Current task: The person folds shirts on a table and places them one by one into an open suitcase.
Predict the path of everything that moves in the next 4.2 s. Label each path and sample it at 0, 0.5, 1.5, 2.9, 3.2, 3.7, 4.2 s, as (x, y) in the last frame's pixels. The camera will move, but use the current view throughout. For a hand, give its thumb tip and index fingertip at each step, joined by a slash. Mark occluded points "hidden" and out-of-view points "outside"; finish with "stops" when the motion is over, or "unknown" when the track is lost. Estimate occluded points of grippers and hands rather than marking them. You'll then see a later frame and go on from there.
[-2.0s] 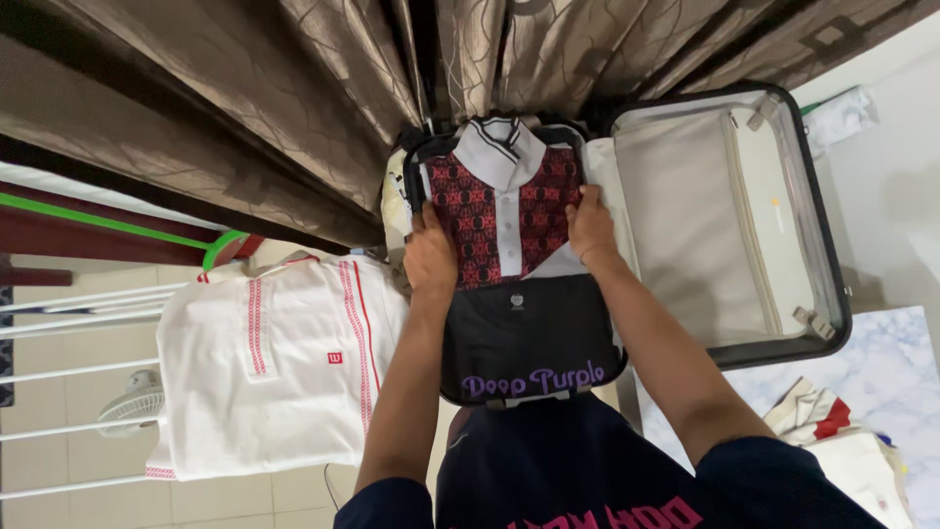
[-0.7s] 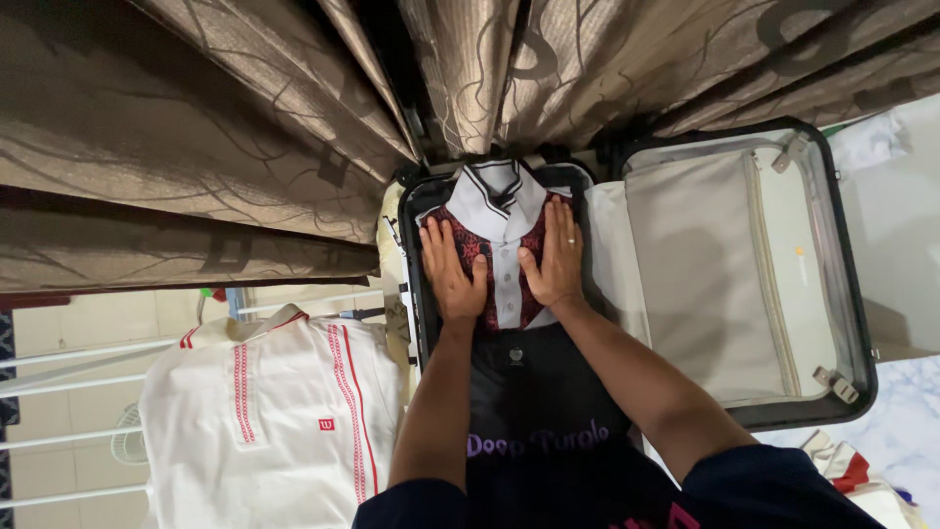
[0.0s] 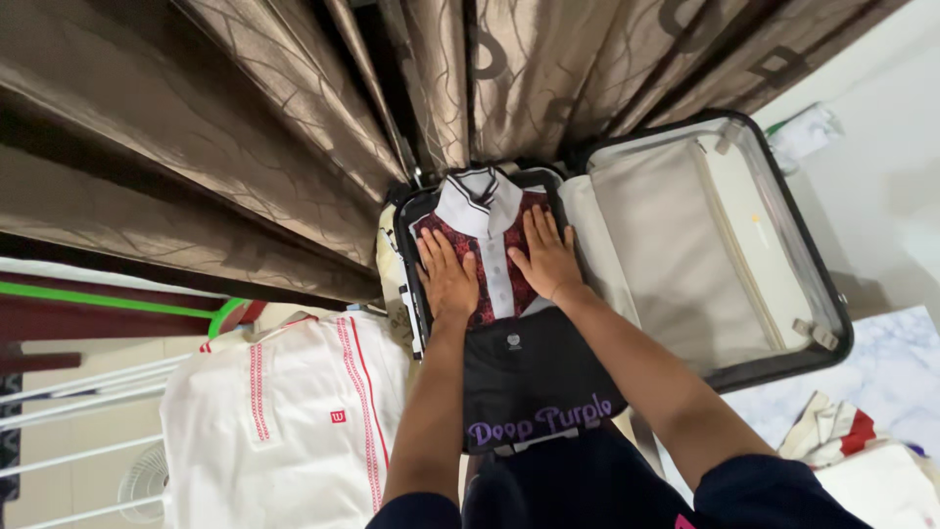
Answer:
white T-shirt with tower print: (881, 488) (881, 488) (881, 488) outside outside outside outside
left hand: (470, 254)/(435, 230) (519, 349)/(488, 314) (662, 417)/(676, 389) (825, 511)/(803, 498) (813, 505)/(790, 484) (829, 527)/(823, 505) (881, 512)/(883, 495)
right hand: (511, 250)/(528, 211) (533, 344)/(548, 310) (706, 468)/(716, 444) outside outside outside outside

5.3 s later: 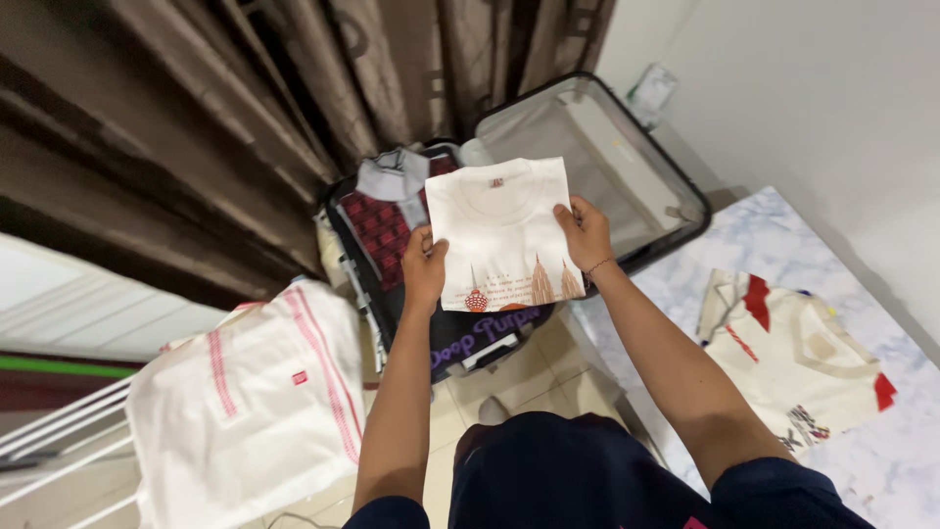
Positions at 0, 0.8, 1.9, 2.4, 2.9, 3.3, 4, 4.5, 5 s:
white T-shirt with tower print: (502, 235) (426, 217) (409, 208) stops
cream and red Indonesia jersey: (793, 360) (793, 360) (793, 360) (793, 360) (793, 360) (793, 360) (793, 360) (793, 360) (729, 376)
left hand: (444, 242)/(442, 232) (375, 242)/(367, 235) (393, 208)/(358, 192) (397, 214)/(363, 197) (393, 210)/(358, 192) (439, 256)/(398, 231) (469, 282)/(444, 257) (566, 271)/(562, 242) (688, 359)/(689, 342)
right hand: (557, 207)/(557, 208) (466, 173)/(469, 177) (414, 203)/(418, 163) (421, 205)/(426, 166) (424, 194)/(432, 155) (459, 241)/(458, 209) (481, 288)/(484, 256) (592, 303)/(588, 285) (728, 428)/(756, 410)

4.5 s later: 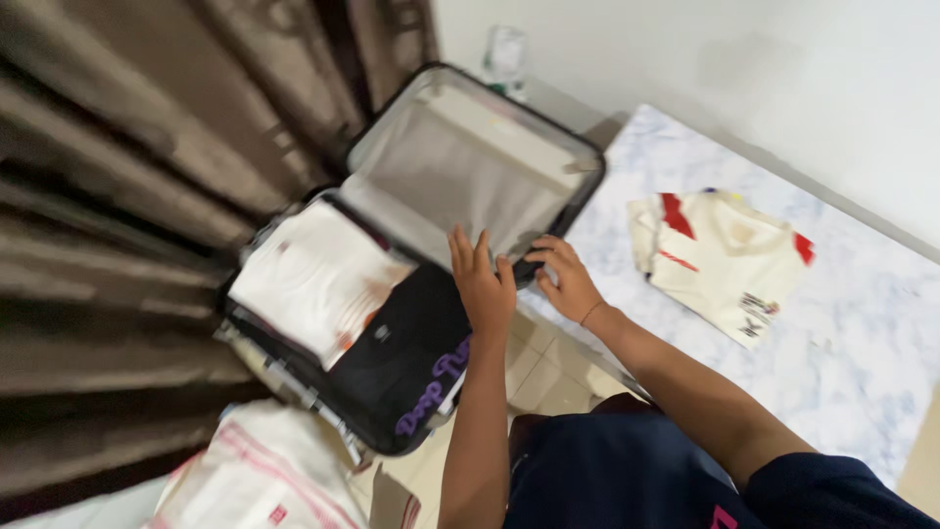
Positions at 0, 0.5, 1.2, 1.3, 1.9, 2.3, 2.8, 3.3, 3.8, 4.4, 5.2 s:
cream and red Indonesia jersey: (720, 262) (731, 261) (725, 289) (730, 288) (770, 302) (827, 312) outside (874, 313) stops
blue jersey with yellow stripes: hidden (748, 216) (748, 216) (748, 216) (748, 216) (748, 216) (748, 216) (716, 322) (700, 322) (701, 304) (557, 225)
left hand: (501, 257)/(485, 232) (646, 279)/(641, 263) (660, 309)/(637, 302) (674, 307)/(639, 286) (737, 306)/(739, 287) (735, 298)/(724, 266) (728, 341)/(719, 304) (658, 292)/(640, 284) (653, 289)/(637, 285) (653, 278)/(640, 272) (492, 227)/(484, 221)
right hand: (539, 274)/(528, 260) (705, 323)/(720, 296) (745, 365)/(747, 353) (749, 368)/(751, 349) (855, 316)/(845, 305) outside (922, 308)/(926, 289) (757, 307)/(771, 294) (739, 299)/(757, 292) (754, 279)/(748, 278) (618, 188)/(610, 182)

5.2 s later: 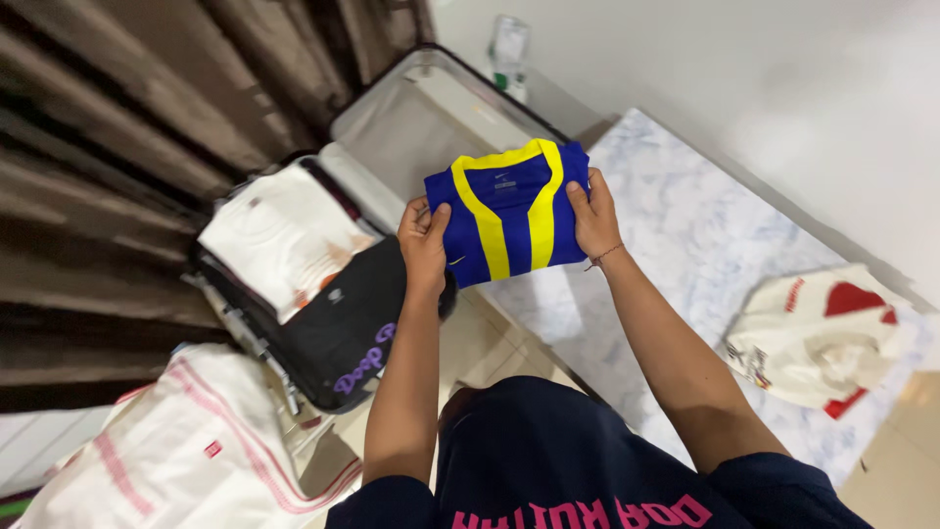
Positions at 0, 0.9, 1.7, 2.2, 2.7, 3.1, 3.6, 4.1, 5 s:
blue jersey with yellow stripes: (508, 212) (251, 243) (272, 237) stops
left hand: (445, 206)/(440, 200) (204, 261)/(200, 261) (215, 266)/(211, 271) (242, 274)/(210, 270) (279, 264)/(237, 258) (261, 247)/(218, 245) (266, 255)/(227, 251) (289, 287)/(253, 283) (327, 318)/(288, 305)
right hand: (570, 182)/(565, 176) (304, 171)/(302, 169) (300, 167)/(305, 167) (297, 185)/(303, 177) (296, 188)/(288, 167) (277, 227)/(272, 179) (285, 222)/(282, 179) (326, 235)/(317, 204) (355, 288)/(355, 250)

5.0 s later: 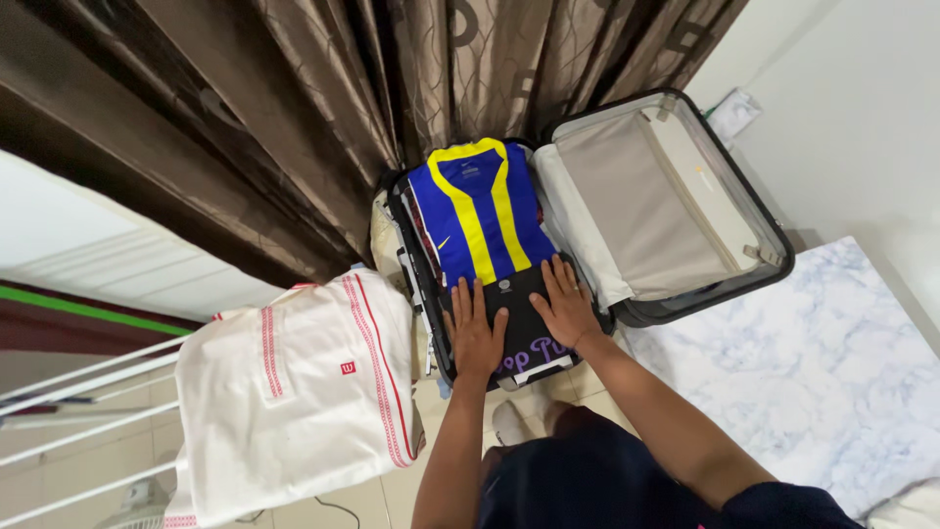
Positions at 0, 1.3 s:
left hand: (503, 310)/(475, 281) (601, 345)/(599, 323)
right hand: (533, 296)/(547, 261) (741, 446)/(735, 428)

